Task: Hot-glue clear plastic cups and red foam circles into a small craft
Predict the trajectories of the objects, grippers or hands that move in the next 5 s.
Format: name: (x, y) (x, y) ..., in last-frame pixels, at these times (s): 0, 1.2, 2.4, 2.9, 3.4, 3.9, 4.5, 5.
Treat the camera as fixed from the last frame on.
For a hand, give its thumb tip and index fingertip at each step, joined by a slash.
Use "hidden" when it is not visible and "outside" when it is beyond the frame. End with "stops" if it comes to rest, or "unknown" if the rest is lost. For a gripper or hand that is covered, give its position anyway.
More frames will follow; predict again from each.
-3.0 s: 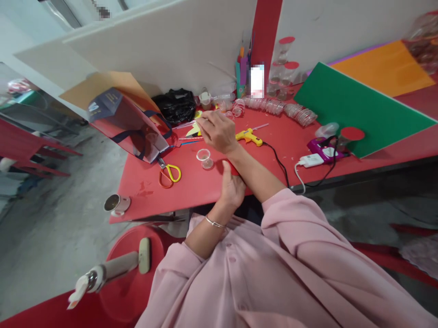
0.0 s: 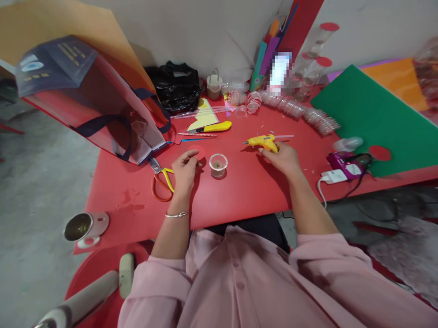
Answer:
yellow hot glue gun: (264, 142) (261, 147) (261, 147) (260, 144) (288, 156) (265, 170) (271, 168) (271, 167)
red foam circle: (196, 153) hidden (223, 156) (223, 156) (223, 156) (223, 156) (205, 150) (194, 153)
small clear plastic cup: (218, 165) (217, 170) (224, 169) (226, 167) (228, 168) (230, 168) (231, 172) (231, 172)
left hand: (198, 159)/(198, 152) (224, 173)/(220, 171) (229, 176)/(227, 167) (229, 174)/(228, 166) (229, 175)/(228, 170) (233, 175)/(228, 171) (214, 164)/(210, 160) (201, 159)/(194, 156)
right hand: (261, 150)/(266, 150) (213, 165)/(216, 166) (284, 203)/(281, 204) (268, 154)/(266, 148) (280, 173)/(284, 166) (263, 175)/(263, 179) (269, 175)/(270, 179) (267, 175)/(268, 174)

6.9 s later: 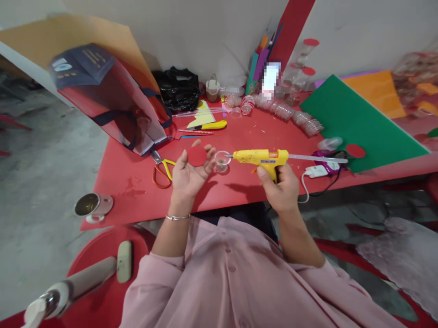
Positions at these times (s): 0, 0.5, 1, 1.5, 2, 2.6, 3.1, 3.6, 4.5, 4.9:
yellow hot glue gun: (262, 159) (277, 185) (270, 193) (266, 192) (261, 191) (261, 189) (261, 189) (262, 188) (264, 185) (265, 185)
red foam circle: (196, 156) (212, 184) (221, 181) stops
left hand: (186, 150)/(197, 142) (222, 181)/(215, 178) (232, 183)/(222, 180) (233, 185)/(224, 184) (232, 184)/(224, 186) (230, 184)/(224, 185) (229, 185)/(224, 184) (228, 185)/(224, 184) (227, 185)/(220, 184) (229, 185)/(219, 184)
right hand: (257, 169)/(263, 168) (256, 190)/(273, 187) (261, 195)/(271, 191) (260, 194)/(263, 188) (261, 195)/(260, 188) (262, 194)/(261, 186) (264, 193)/(262, 185) (266, 192)/(262, 185) (269, 191)/(267, 183) (269, 191)/(268, 183)

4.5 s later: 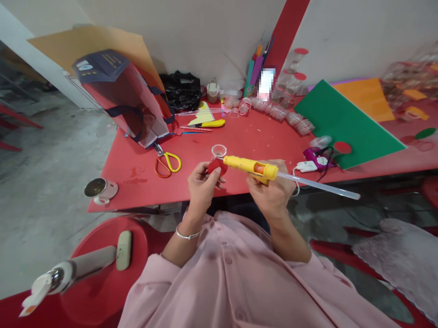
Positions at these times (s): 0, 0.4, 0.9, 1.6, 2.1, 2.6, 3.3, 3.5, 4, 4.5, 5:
yellow hot glue gun: (253, 168) (253, 168) (252, 168) (245, 172) stops

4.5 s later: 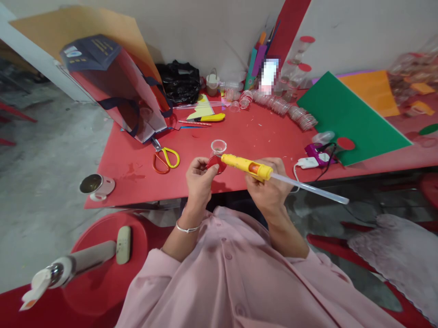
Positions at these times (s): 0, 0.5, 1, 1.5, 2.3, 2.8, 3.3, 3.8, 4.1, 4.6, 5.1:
red foam circle: (216, 164) (217, 164) (216, 164) (217, 163) (213, 163) (211, 161) (209, 159) (209, 158) (210, 159) stops
left hand: (219, 164)/(208, 164) (219, 164)/(210, 160) (220, 164)/(210, 164) (219, 164)/(208, 164) (215, 162)/(203, 161) (212, 161)/(200, 159) (210, 159)/(198, 158) (210, 158)/(198, 158) (211, 160)/(199, 159) (215, 161)/(203, 158) (213, 161)/(200, 155)

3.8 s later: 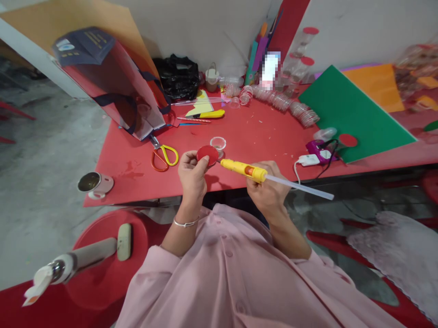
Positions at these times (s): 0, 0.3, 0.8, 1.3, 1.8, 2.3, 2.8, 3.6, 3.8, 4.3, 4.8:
yellow hot glue gun: (246, 170) (248, 168) (251, 166) (251, 168) (256, 140) stops
red foam circle: (207, 156) (209, 157) (212, 159) (210, 159) (202, 148) (212, 139) (213, 140) (218, 140) (218, 141) (221, 146) (225, 142)
left hand: (209, 156)/(196, 156) (210, 157)/(198, 156) (213, 159)/(201, 156) (212, 159)/(198, 153) (203, 149)/(191, 142) (213, 141)/(205, 130) (216, 140)/(215, 126) (214, 142)/(219, 123) (214, 142)/(219, 125) (217, 155)/(221, 126) (222, 153)/(227, 130)
right hand: (255, 170)/(249, 168) (258, 170)/(252, 166) (260, 167)/(254, 165) (256, 172)/(252, 168) (256, 137)/(258, 145) (257, 140)/(254, 138) (257, 149)/(254, 149) (261, 152)/(256, 150) (260, 152)/(256, 150) (260, 153)/(255, 151) (230, 155)/(235, 131)

